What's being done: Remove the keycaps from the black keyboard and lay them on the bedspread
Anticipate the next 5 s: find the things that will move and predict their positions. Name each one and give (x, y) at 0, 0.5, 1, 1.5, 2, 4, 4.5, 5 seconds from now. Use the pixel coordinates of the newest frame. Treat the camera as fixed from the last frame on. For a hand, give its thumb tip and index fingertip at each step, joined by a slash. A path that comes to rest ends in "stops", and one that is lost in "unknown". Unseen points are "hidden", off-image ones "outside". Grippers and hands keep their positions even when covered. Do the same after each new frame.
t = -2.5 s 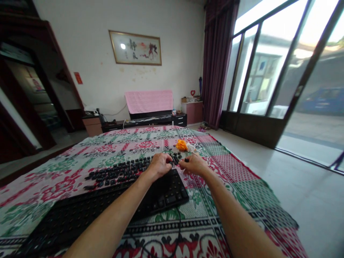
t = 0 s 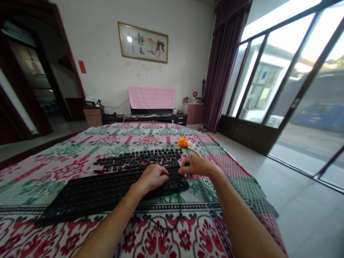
small black keycap puller: (187, 164) (186, 167) (182, 169) hidden hidden hidden (186, 155) (184, 158)
left hand: (167, 177)/(169, 176) (167, 177)/(169, 176) (178, 192)/(175, 181) (178, 191)/(174, 181) (177, 189)/(174, 180) (186, 165)/(182, 158) (181, 160)/(178, 150) (161, 164)/(162, 166)
right hand: (181, 172)/(183, 174) (183, 176)/(182, 178) (175, 175)/(181, 181) (183, 171)/(183, 178) (179, 172)/(182, 180) (187, 154)/(186, 157) (184, 155)/(186, 161) (183, 161)/(183, 160)

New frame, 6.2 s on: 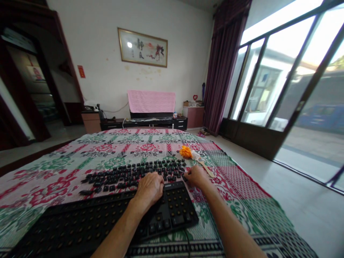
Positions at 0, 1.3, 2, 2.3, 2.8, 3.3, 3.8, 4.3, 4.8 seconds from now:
right hand: (186, 174)/(189, 176) (182, 176)/(177, 173) (181, 177)/(177, 173) (181, 177)/(177, 173) (181, 176)/(178, 174) (181, 177)/(178, 175) (183, 178)/(181, 178) (182, 176)/(180, 180) (182, 173)/(179, 175)

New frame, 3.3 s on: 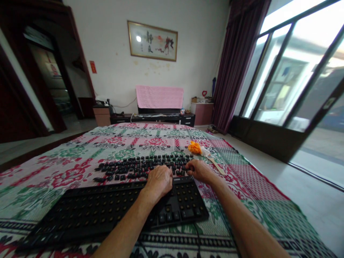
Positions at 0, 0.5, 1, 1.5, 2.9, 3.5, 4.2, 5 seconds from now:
black keyboard: (123, 209) (123, 209) (123, 209) (123, 209) (129, 214) (123, 215) (117, 225) (117, 225)
left hand: (171, 177)/(171, 180) (171, 177)/(170, 180) (171, 176)/(170, 179) (171, 176)/(170, 180) (72, 185)/(76, 188) (67, 191)/(72, 192) (71, 185)/(73, 181) (160, 205)/(164, 210)
right hand: (190, 172)/(187, 171) (193, 173)/(189, 173) (191, 172)/(189, 175) (191, 168)/(188, 170) (192, 179)/(198, 187) (194, 183)/(195, 188) (195, 180)/(200, 186) (163, 189)/(163, 193)

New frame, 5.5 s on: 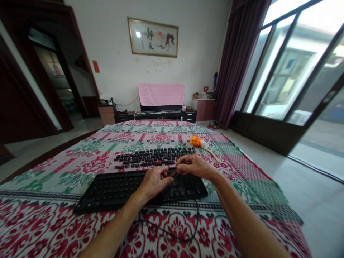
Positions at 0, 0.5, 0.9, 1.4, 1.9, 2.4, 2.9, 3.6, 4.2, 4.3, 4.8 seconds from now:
black keyboard: (144, 188) (145, 189) (132, 187) (124, 187) stops
small black keycap puller: (182, 164) (196, 164) (189, 165) (188, 170) (186, 175) hidden hidden hidden (185, 182) stops
left hand: (173, 180)/(172, 172) (180, 208)/(174, 171) (162, 209)/(165, 173) (167, 206)/(167, 172) (165, 205)/(167, 173) (165, 206)/(167, 172) (167, 206)/(167, 171) stops
right hand: (179, 167)/(177, 167) (191, 169)/(190, 168) (184, 171)/(184, 169) (184, 181)/(180, 180) (187, 183)/(180, 184) (174, 183)/(177, 189) (176, 175)/(179, 184) (175, 181)/(178, 190) (181, 177)/(181, 185) (181, 178)/(182, 186) (173, 179)/(177, 189)

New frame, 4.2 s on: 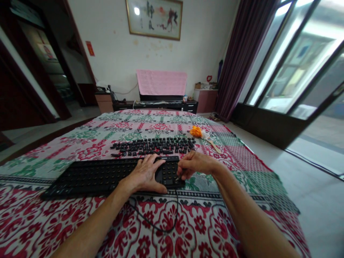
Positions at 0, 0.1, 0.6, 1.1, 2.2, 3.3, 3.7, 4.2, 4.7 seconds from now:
small black keycap puller: (183, 171) (183, 172) (182, 171) (181, 170) (177, 168) (179, 168) (175, 170) (179, 165) (171, 169)
right hand: (179, 167)/(179, 175) (179, 167)/(180, 176) (170, 168)/(174, 178) (178, 179)/(175, 180) (177, 177)/(171, 179) (177, 178)/(173, 181) (175, 179)/(170, 182) (176, 176)/(172, 178) (175, 174)/(168, 180)

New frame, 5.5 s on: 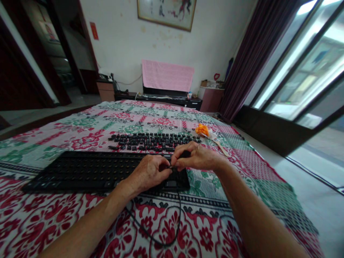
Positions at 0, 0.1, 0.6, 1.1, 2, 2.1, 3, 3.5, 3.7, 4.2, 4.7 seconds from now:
small black keycap puller: (184, 155) (190, 149) (205, 141) (211, 137) (209, 138) (209, 139) (208, 139) (196, 149) (185, 158) (179, 164) (173, 167)
black keycap: (173, 168) (165, 167) (163, 164) (178, 160) (197, 154) (197, 154) (197, 155) hidden hidden hidden hidden
left hand: (168, 170)/(170, 169) (164, 169)/(167, 166) (164, 167)/(165, 168) (199, 161)/(198, 157) (198, 157)/(197, 155) (198, 157)/(195, 156) (197, 153)/(193, 155) (170, 166)/(174, 158) (160, 186)/(165, 159) (157, 198)/(166, 160) (158, 198)/(165, 160)
right hand: (178, 164)/(174, 165) (182, 159)/(178, 158) (196, 146)/(194, 145) (203, 139)/(200, 138) (204, 141)/(199, 140) (204, 141)/(199, 140) (203, 141)/(198, 140) (191, 158)/(186, 157) (180, 168)/(175, 170) (176, 174)/(170, 177) (169, 176)/(166, 182)

